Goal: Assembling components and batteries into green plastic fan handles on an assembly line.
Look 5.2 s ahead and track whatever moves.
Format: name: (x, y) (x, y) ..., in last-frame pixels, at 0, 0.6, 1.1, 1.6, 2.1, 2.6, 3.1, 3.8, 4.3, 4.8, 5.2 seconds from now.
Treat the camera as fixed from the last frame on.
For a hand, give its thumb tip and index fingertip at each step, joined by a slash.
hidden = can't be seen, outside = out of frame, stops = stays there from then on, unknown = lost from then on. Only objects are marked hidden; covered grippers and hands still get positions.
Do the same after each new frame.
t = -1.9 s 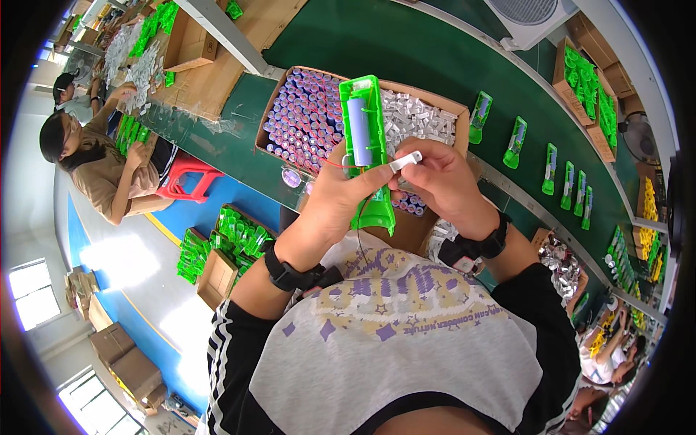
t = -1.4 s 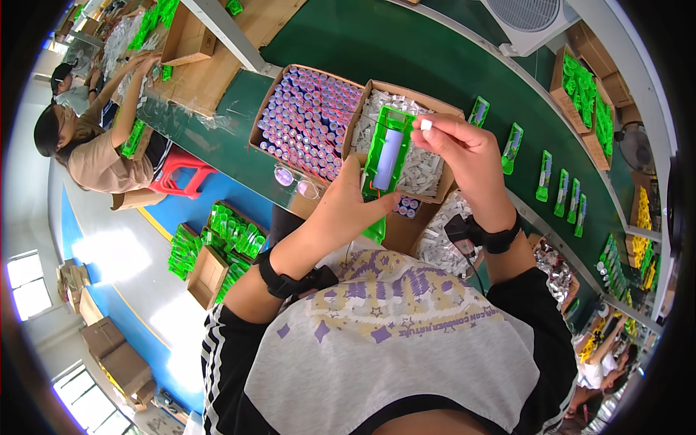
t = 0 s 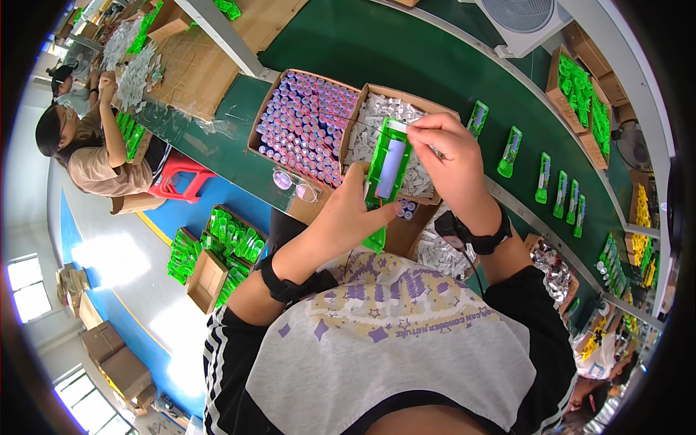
green fan handle with battery: (385, 179) (375, 148) (481, 66) (457, 91) stops
cardboard box of green handle shells: hidden hidden hidden hidden outside outside outside (200, 25) (177, 84) (174, 140) (199, 134)
left hand: (400, 207)/(377, 171) (398, 159)/(385, 146) (311, 120)/(290, 105) (163, 258)/(167, 252) (173, 243)/(176, 237) (170, 100)/(180, 98) (208, 21)/(218, 29) (169, 65)/(176, 60) (148, 140)/(155, 137) (144, 205)/(147, 200) (155, 194)/(160, 188)
right hand: (414, 139)/(416, 134) (408, 177)/(402, 176) (490, 91)/(494, 101) (458, 107)/(464, 114) (473, 79)/(472, 86) (385, 65)/(386, 76) (358, 162)/(354, 168) (314, 115)/(314, 118) (194, 79)/(198, 86) (192, 127)/(195, 133) (217, 127)/(218, 133)

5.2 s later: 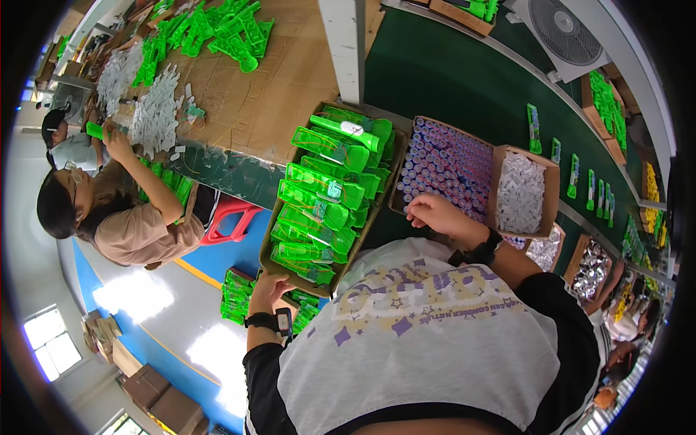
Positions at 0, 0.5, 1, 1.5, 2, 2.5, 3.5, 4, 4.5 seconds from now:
cardboard box of green handle shells: (331, 198) (336, 191) (322, 180) stops
cardboard box of white plastic strips: (523, 191) (523, 191) (523, 191) (514, 189) (453, 195) (461, 168) (494, 178) stops
handful of white plastic strips: hidden hidden hidden hidden hidden hidden (482, 166) (506, 214) (459, 227)
left hand: (287, 274)/(286, 265) (307, 273)/(309, 263) (327, 259)/(333, 258) (427, 270)/(434, 265) (422, 256)/(429, 245) (403, 260)/(409, 252) (397, 278)/(402, 271) (397, 302)/(401, 298) (409, 275)/(412, 269)
right hand: (411, 209)/(407, 213) (442, 262)/(434, 261) (427, 268)/(422, 268) (501, 241)/(509, 237) (451, 255)/(455, 253) (456, 225)/(459, 222) (478, 199)/(481, 179) (495, 245)/(496, 233) (463, 248)/(467, 241)

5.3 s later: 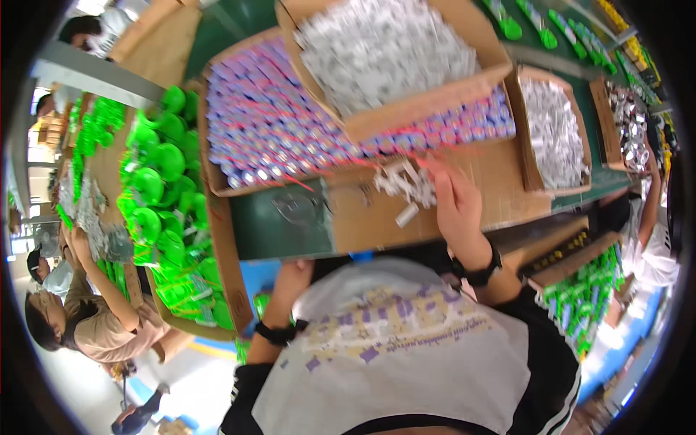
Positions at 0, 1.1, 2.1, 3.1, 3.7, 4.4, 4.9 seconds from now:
handful of white plastic strips: hidden (304, 58) (379, 29) (402, 215) stops
green fan handle shell with wires: hidden hidden hidden hidden (186, 229) (212, 243) (244, 248)
left hand: (307, 255)/(309, 257) (299, 290)/(304, 281) (306, 287)/(310, 278) (322, 272)/(329, 266) (306, 289)/(314, 281) (291, 366)/(297, 343) (220, 351)/(225, 319)
right hand: (442, 175)/(430, 168) (320, 78)/(308, 49) (364, 39)/(370, 23) (412, 218)/(414, 189) (379, 241)/(396, 215) (215, 346)/(207, 348) (272, 344)/(256, 349)

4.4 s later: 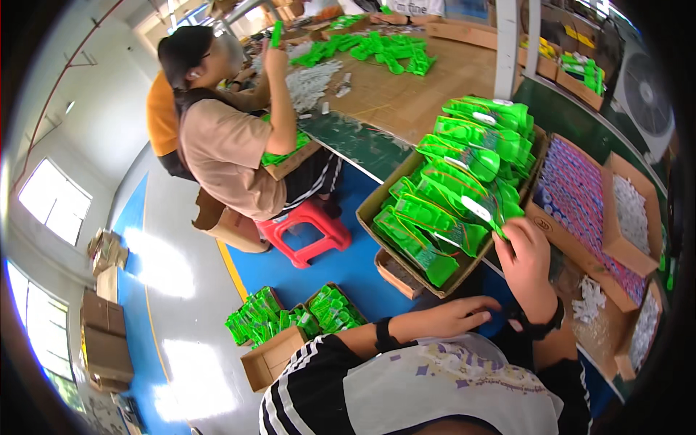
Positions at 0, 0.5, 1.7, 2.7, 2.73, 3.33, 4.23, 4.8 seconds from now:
green fan handle shell with wires: (470, 198) (478, 225) (509, 231) (495, 250) (496, 249) (498, 245) (519, 253) (504, 260)
purple cylindrical battery: hidden hidden hidden hidden hidden (592, 194) (552, 244) (554, 254)
left hand: (488, 318)/(499, 306) (506, 243)/(524, 230) (535, 249)/(536, 227) (525, 262)/(526, 243) (524, 262)/(526, 243) (525, 257)/(527, 239) (541, 268)/(544, 239) (547, 273)/(547, 258)
right hand: (500, 238)/(504, 231) (506, 284)/(516, 271) (538, 265)/(546, 261) (540, 198)/(542, 197) (540, 198)/(541, 198) (603, 212)/(595, 206) (549, 265)/(557, 250) (558, 262)/(557, 250)

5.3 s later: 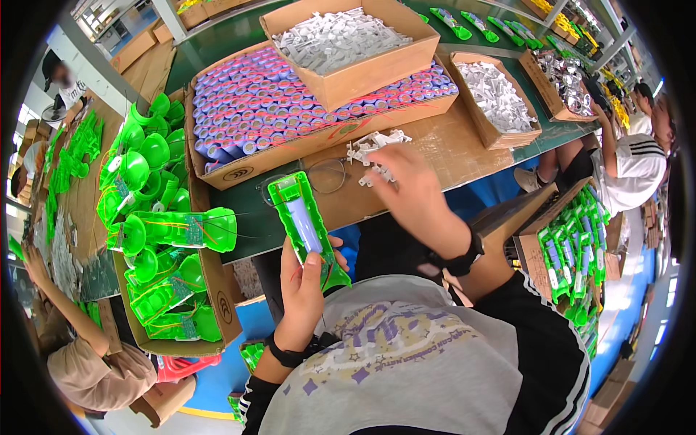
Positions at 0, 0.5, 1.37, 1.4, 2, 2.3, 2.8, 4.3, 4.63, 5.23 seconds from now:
green fan handle shell with wires: (307, 231) (333, 227) (345, 227) (346, 227) (346, 228) (346, 229) (353, 235) outside outside (470, 23)
purple cylindrical battery: (304, 226) (330, 220) (342, 221) (343, 221) (343, 222) (342, 222) (349, 228) outside hidden hidden
small white plastic strip: hidden (376, 148) (362, 170) (361, 170) (338, 180) (338, 183) (339, 184) outside hidden hidden
left hand: (314, 251)/(313, 226) (335, 247)/(332, 218) (346, 248)/(341, 219) (347, 249)/(341, 219) (346, 250)/(343, 220) (344, 249)/(342, 221) (349, 256)/(351, 229) (302, 262)/(315, 223) (183, 281)/(185, 247) unknown
right hand: (371, 178)/(373, 161) (385, 156)/(371, 147) (372, 174)/(362, 167) (373, 175)/(362, 168) (354, 178)/(353, 183) (354, 182)/(356, 186) (348, 185)/(354, 173) outside (418, 18)/(424, 20) outside

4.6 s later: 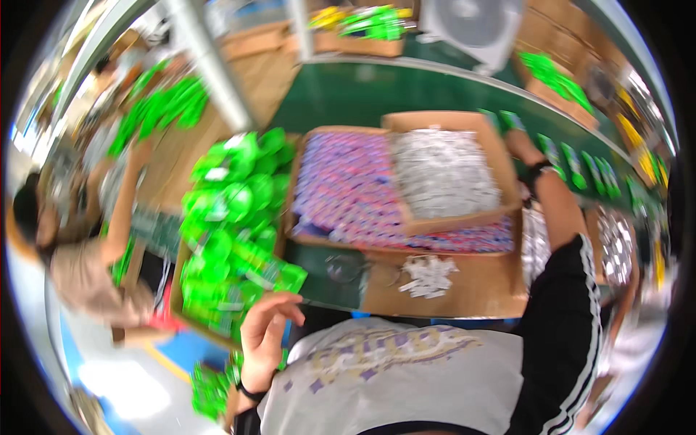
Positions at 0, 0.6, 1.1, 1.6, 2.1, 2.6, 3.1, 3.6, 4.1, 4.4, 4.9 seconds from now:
green fan handle shell with wires: (512, 125) (534, 178) hidden hidden hidden hidden hidden hidden hidden hidden hidden
green fan handle shell with wires: (266, 266) (266, 266) (266, 266) (266, 266) (287, 292) (319, 295) (308, 292) (301, 287) (299, 291) stops
right hand: (499, 143)/(504, 146) (534, 139)/(532, 131) (477, 231)/(473, 208) (288, 327)/(286, 306) (312, 329)/(318, 326) (326, 318)/(330, 309) (319, 326)/(318, 325) (313, 322)/(312, 321) (314, 275)/(310, 268) (316, 254)/(318, 253) (352, 257)/(350, 252)

